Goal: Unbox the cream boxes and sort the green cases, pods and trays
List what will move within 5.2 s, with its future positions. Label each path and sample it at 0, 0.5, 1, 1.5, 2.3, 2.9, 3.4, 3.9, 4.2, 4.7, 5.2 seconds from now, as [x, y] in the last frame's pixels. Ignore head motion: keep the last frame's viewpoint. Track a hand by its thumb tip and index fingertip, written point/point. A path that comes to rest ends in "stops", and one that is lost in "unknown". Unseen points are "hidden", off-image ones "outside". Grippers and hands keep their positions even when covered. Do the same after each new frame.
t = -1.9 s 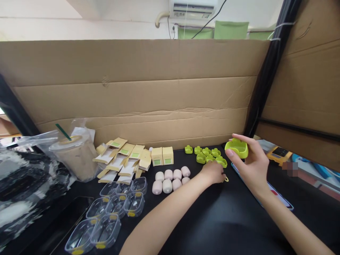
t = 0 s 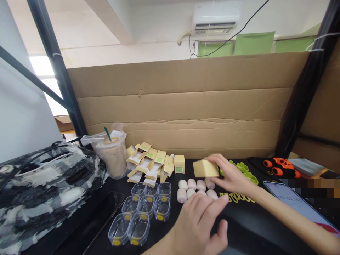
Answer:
cream cardboard box: [206, 169] [213, 208] [212, 205] [211, 201] [201, 194] [205, 199] [206, 199] [202, 195] [197, 185] [191, 182] [208, 193]
green plastic case: hidden hidden hidden hidden hidden hidden hidden [217, 199] [229, 185] [218, 213] [222, 215]
clear plastic tray: hidden hidden hidden hidden hidden hidden hidden hidden [218, 186] [217, 226] [220, 227]
yellow loop strap: hidden hidden hidden hidden hidden [215, 205] [219, 207] [223, 209] [240, 186] [220, 211] hidden
left hand: [222, 222]/[227, 198] [212, 217]/[218, 191] [207, 211]/[218, 193] [205, 209]/[219, 194] [195, 199]/[204, 180] [207, 212]/[211, 220] [212, 215]/[219, 220] [206, 208]/[215, 212] [190, 192]/[202, 185] [187, 173]/[183, 167] [204, 188]/[196, 182]
right hand: [208, 176]/[205, 161] [225, 217]/[213, 193] [225, 212]/[216, 193] [225, 211]/[217, 195] [226, 215]/[221, 212] [221, 212]/[222, 208] [223, 210]/[215, 204] [229, 213]/[223, 215] [240, 188]/[243, 190] [219, 213]/[219, 215] [228, 212]/[216, 206]

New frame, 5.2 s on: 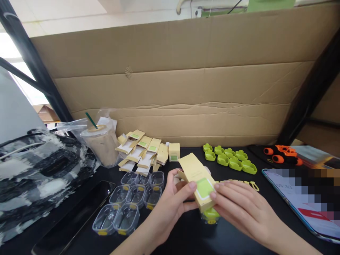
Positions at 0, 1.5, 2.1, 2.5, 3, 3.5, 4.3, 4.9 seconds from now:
cream cardboard box: [201, 184] [201, 182] [198, 195] [211, 179] [136, 122] [128, 130] [122, 135] [122, 135]
green plastic case: [211, 213] [211, 213] [211, 213] [211, 213] [211, 213] [211, 213] [210, 211] [214, 192]
clear plastic tray: [210, 220] [210, 220] [210, 220] [210, 220] [210, 220] [210, 220] [207, 220] [207, 210]
yellow loop strap: hidden hidden hidden hidden [213, 206] [213, 206] [210, 205] [220, 184]
left hand: [196, 181]/[189, 172] [195, 179]/[196, 176] [204, 189]/[197, 177] [213, 227]/[226, 202] [129, 128]/[129, 123] [129, 136]/[122, 131] [216, 233]/[206, 192] [209, 226]/[203, 194]
right hand: [222, 204]/[209, 199] [222, 213]/[207, 213] [230, 220]/[207, 210] [237, 195]/[214, 187] [230, 197]/[217, 190] [229, 205]/[213, 201] [212, 208]/[208, 204] [220, 185]/[215, 189]

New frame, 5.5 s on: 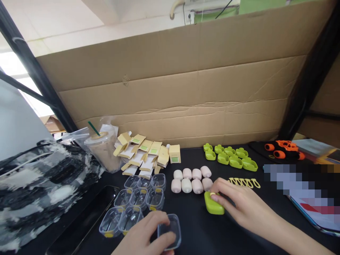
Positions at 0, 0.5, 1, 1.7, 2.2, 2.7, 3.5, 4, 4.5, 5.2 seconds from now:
green plastic case: [214, 203] [214, 201] [215, 201] [204, 198] [203, 201] [199, 200] [210, 209] [225, 194] [228, 196] [220, 202]
clear plastic tray: [169, 232] [150, 224] [149, 219] stops
white rounded pod: hidden hidden hidden [203, 208] [200, 208] [197, 207] [197, 214] [180, 158] [179, 165] [177, 167]
left hand: [164, 238]/[173, 236] [144, 236]/[147, 231] [179, 233]/[184, 212] [203, 197]/[200, 196] [213, 215]/[201, 184] [210, 211]/[199, 178] [198, 222]/[194, 199] [182, 163]/[182, 155] [183, 164]/[181, 160] [216, 200]/[216, 202]
right hand: [214, 193]/[215, 201] [216, 189]/[216, 197] [220, 192]/[216, 197] [214, 212]/[205, 194] [218, 216]/[203, 195] [214, 216]/[198, 197] [213, 223]/[206, 193] [220, 199]/[215, 176] [221, 201]/[214, 176] [214, 211]/[212, 191]

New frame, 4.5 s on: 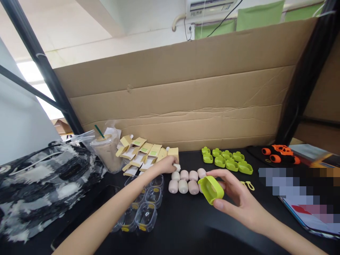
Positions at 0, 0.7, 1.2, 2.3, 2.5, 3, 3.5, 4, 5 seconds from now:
green plastic case: [211, 189] [201, 197] [197, 209] [208, 218] [216, 212] [232, 177] [231, 171] [230, 161] hidden
yellow loop strap: hidden [210, 192] [201, 202] hidden hidden [227, 215] [224, 186] [222, 192] [222, 192]
left hand: [180, 166]/[179, 163] [206, 198]/[208, 201] [204, 214]/[203, 214] [209, 219]/[207, 213] [209, 212]/[207, 211] [222, 209]/[219, 212] [225, 192]/[223, 189] [241, 231]/[232, 221] unknown
right hand: [211, 199]/[207, 176] [206, 209]/[203, 190] [200, 205]/[203, 208] [208, 234]/[190, 205] [216, 222]/[199, 205] [230, 176]/[227, 176] [228, 170]/[227, 171] [214, 154]/[217, 156] [177, 152]/[176, 147]

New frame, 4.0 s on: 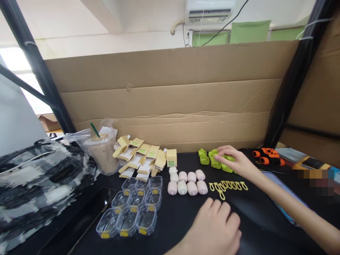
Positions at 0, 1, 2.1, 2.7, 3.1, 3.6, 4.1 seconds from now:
cream cardboard box: [172, 158] [172, 158] [200, 193] [197, 188] [192, 183] [194, 186] [187, 179]
green and clear pod case: hidden hidden hidden [193, 189] [197, 192] [202, 195] [224, 175]
right hand: [213, 156]/[215, 158] [175, 153]/[174, 148] [208, 206]/[200, 179] [219, 198]/[207, 193] [208, 198]/[203, 191] [211, 200]/[207, 200] [235, 173]/[231, 172]

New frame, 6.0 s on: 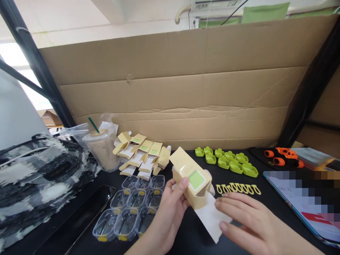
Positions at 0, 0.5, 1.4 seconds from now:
cream cardboard box: [192, 181] [201, 199] [175, 143]
left hand: [186, 177]/[187, 178] [200, 188]/[188, 182] [159, 161]/[174, 149]
right hand: [228, 220]/[212, 223] [234, 234]/[217, 233] [224, 197]/[220, 190]

